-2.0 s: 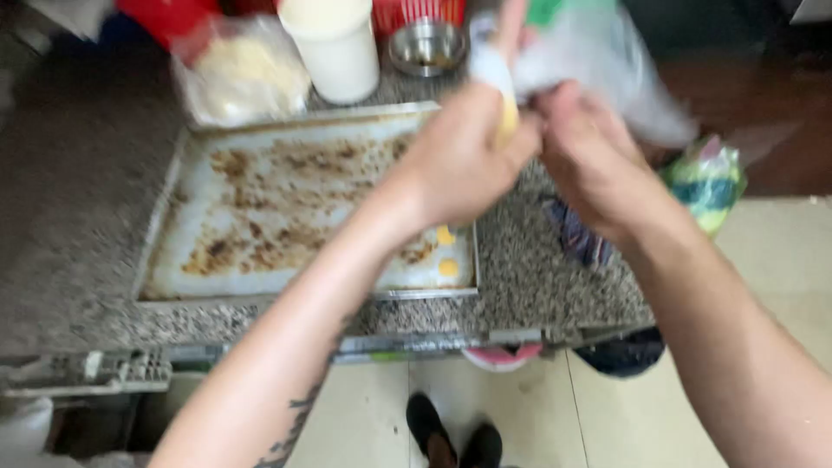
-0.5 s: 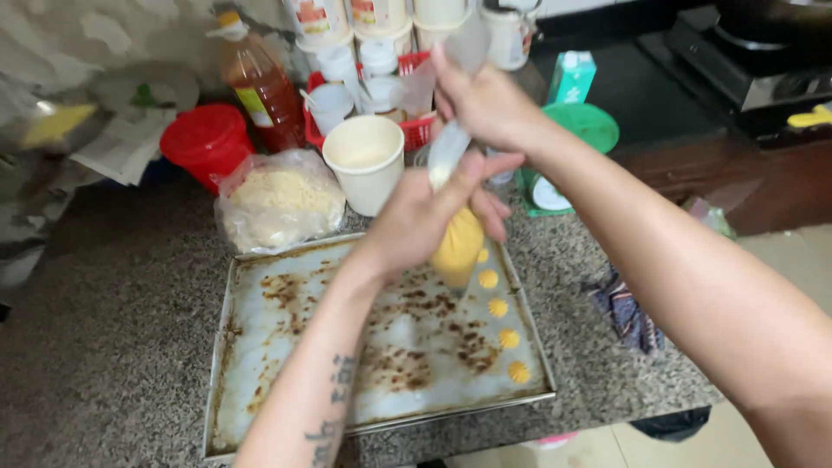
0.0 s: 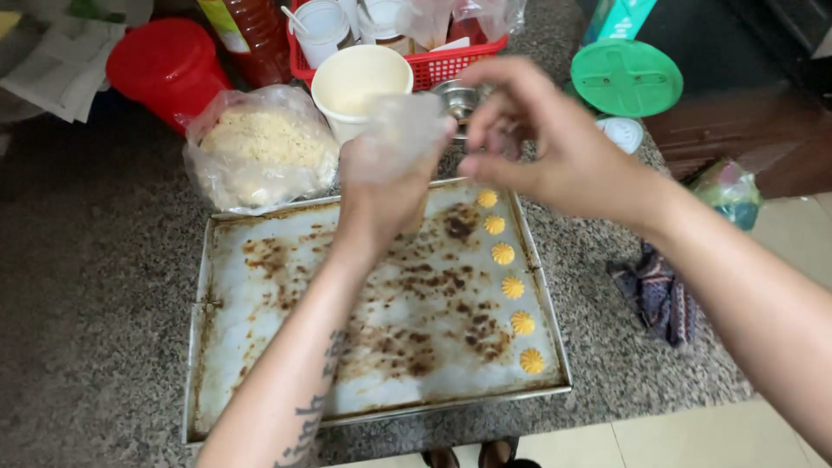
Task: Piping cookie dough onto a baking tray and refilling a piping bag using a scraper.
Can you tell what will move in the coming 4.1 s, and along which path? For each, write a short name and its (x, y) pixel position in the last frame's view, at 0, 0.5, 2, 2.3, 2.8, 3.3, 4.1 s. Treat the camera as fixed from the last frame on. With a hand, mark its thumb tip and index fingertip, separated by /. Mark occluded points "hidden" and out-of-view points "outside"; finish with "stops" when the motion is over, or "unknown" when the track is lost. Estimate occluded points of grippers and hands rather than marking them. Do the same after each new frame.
piping bag of yellow dough: (403, 175) (441, 132) (461, 121) (462, 121) (465, 121) (440, 146) (432, 139)
left hand: (450, 138)/(445, 125) (488, 95)/(482, 119) (502, 106)/(494, 98) (504, 107)/(496, 97) (508, 103)/(497, 103) unknown
right hand: (465, 177)/(461, 93) (466, 191)/(467, 155) (479, 177)/(470, 157) (480, 175)/(472, 157) (482, 177)/(475, 158) (450, 145)/(439, 120) (449, 185)/(441, 172)

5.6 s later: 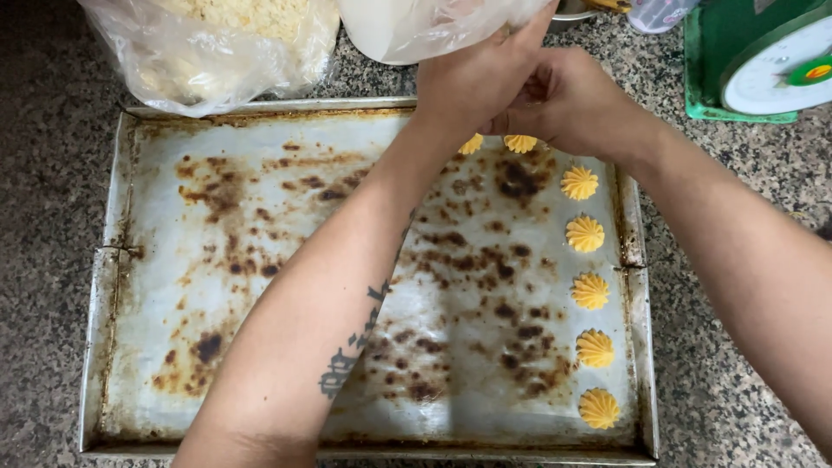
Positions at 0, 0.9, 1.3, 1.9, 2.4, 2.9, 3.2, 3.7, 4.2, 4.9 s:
piping bag of yellow dough: (474, 39) (426, 37) (440, 43) (441, 35) (439, 36) (375, 39) (366, 20) (399, 51) (398, 49) (390, 44)
left hand: (536, 20)/outside (480, 12)/outside (487, 28)/outside (492, 24)/outside (495, 9)/(486, 5) outside/(451, 13) outside/(421, 41) (440, 38)/(447, 4) (434, 45)/(449, 6) (430, 24)/outside
right hand: (488, 122)/(482, 96) (447, 122)/(435, 90) (449, 122)/(442, 102) (446, 126)/(439, 99) (445, 124)/(436, 96) (414, 91)/(396, 51) (397, 114)/(386, 87) (413, 126)/(406, 109) (406, 129)/(398, 108) (398, 125)/(390, 100)

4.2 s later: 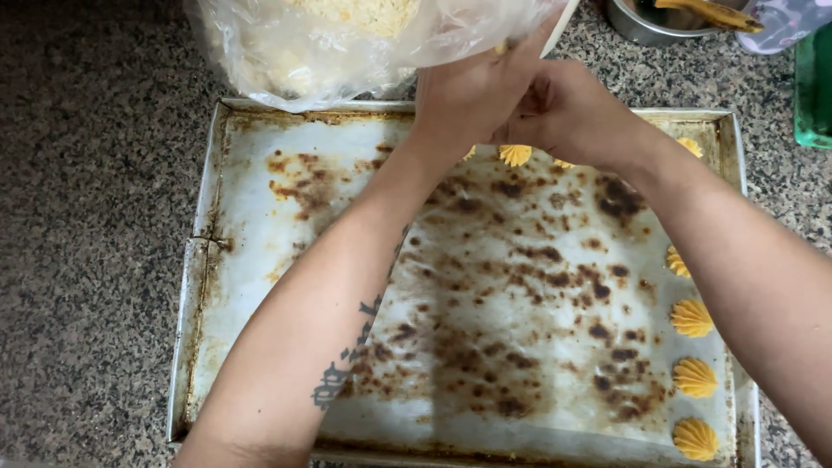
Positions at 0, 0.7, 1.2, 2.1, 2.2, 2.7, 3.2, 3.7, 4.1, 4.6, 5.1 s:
piping bag of yellow dough: (494, 47) (491, 42) outside (442, 42) (443, 40) (444, 33) (443, 27) outside outside outside outside
clear plastic bag of pale shredded food: (318, 39) (318, 39) (318, 39) (318, 39) (318, 39) (318, 39) (318, 39) (318, 39) (318, 39) outside outside
left hand: (534, 44)/(559, 4) (545, 23)/outside outside/(450, 14) (479, 26)/(488, 1) (467, 41)/(488, 0) (474, 31)/outside (478, 11)/outside outside outside outside outside
right hand: (490, 131)/(482, 108) (486, 127)/(477, 100) (433, 111)/(430, 87) (448, 128)/(437, 106) (448, 127)/(436, 104) (444, 124)/(434, 96) (446, 117)/(433, 86) (498, 27)/(477, 32) (337, 90)/(343, 100) (315, 104)/(321, 26) (299, 103)/(307, 32)

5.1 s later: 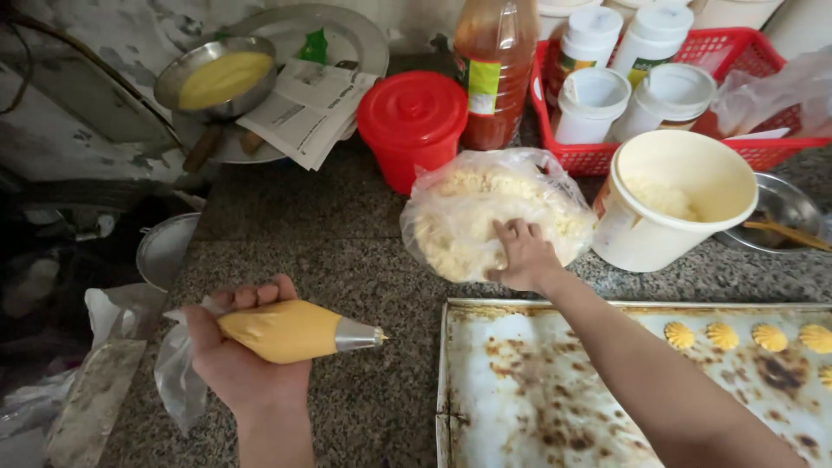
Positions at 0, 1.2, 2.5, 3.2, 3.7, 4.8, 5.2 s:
piping bag of yellow dough: (279, 330) (311, 300) outside (713, 406) (551, 345) (609, 276) (617, 279)
clear plastic bag of pale shredded food: (497, 216) (501, 215) (487, 251) stops
left hand: (182, 312)/(227, 305) (225, 272)/(266, 266) outside (723, 283)/(708, 310) (623, 328)/(627, 222) (656, 270)/(645, 258) (657, 275)/(637, 260)
right hand: (490, 273)/(496, 220) (537, 136)/(540, 148) outside (764, 164)/(715, 197) (600, 267)/(568, 268) (616, 340)/(606, 302) (613, 335)/(604, 307)

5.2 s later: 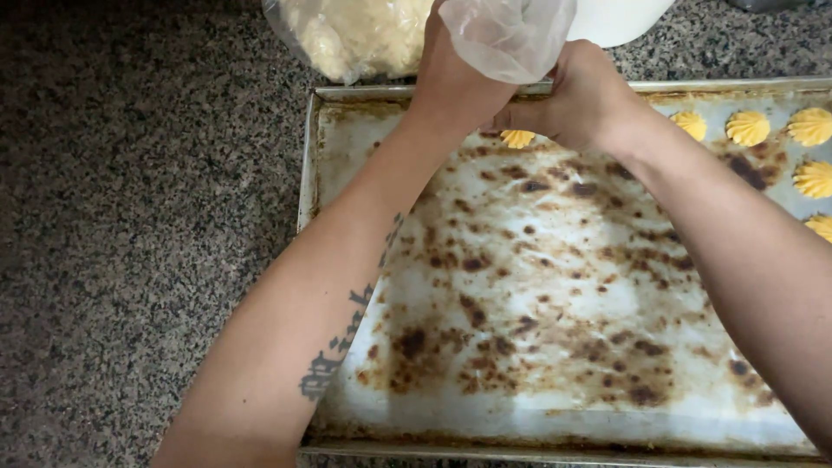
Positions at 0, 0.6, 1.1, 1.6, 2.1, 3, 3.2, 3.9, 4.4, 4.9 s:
piping bag of yellow dough: (501, 52) (515, 47) (518, 44) (522, 42) (474, 26) (450, 58) (458, 59) (462, 51) (461, 49) (388, 97)
left hand: (544, 39)/(526, 23) (553, 36)/(533, 16) (556, 28)/(533, 11) (558, 24)/(534, 11) (529, 21)/(516, 26) (493, 44)/(481, 33) (497, 43)/(482, 42) (490, 35)/(475, 32) (483, 33)/(471, 38) outside/(413, 27)
right hand: (493, 124)/(488, 93) (489, 119)/(481, 73) (489, 122)/(485, 67) (489, 121)/(484, 55) (479, 99)/(469, 63) (437, 131)/(421, 62) (438, 134)/(423, 64) (438, 133)/(422, 84) (436, 132)/(419, 80) (385, 106)/(378, 71)

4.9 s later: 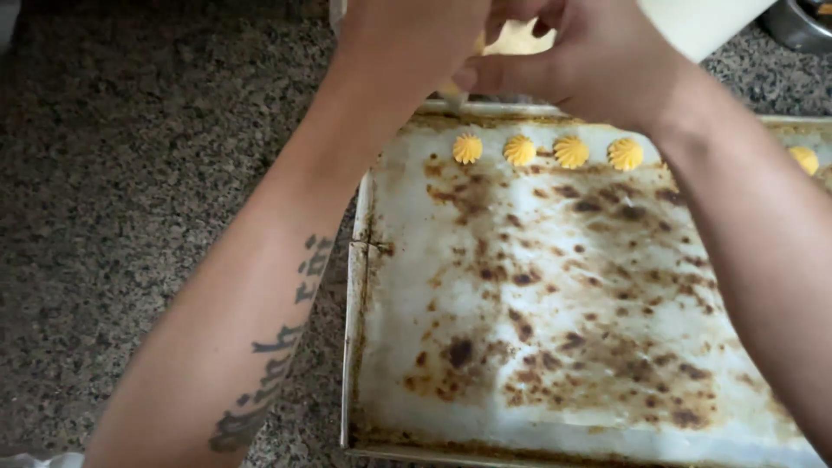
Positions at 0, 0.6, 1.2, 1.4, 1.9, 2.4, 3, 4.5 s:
piping bag of yellow dough: (462, 75) (459, 11) (468, 12) (470, 10) (475, 5) outside (691, 45) outside
left hand: outside/(489, 3) (483, 2)/outside outside outside outside outside (714, 80)/(714, 57) unknown
right hand: (467, 84)/(463, 46) (446, 117)/(434, 75) (444, 121)/(432, 82) (443, 118)/(431, 82) (445, 115)/(431, 82) (437, 94)/(426, 37) outside unknown

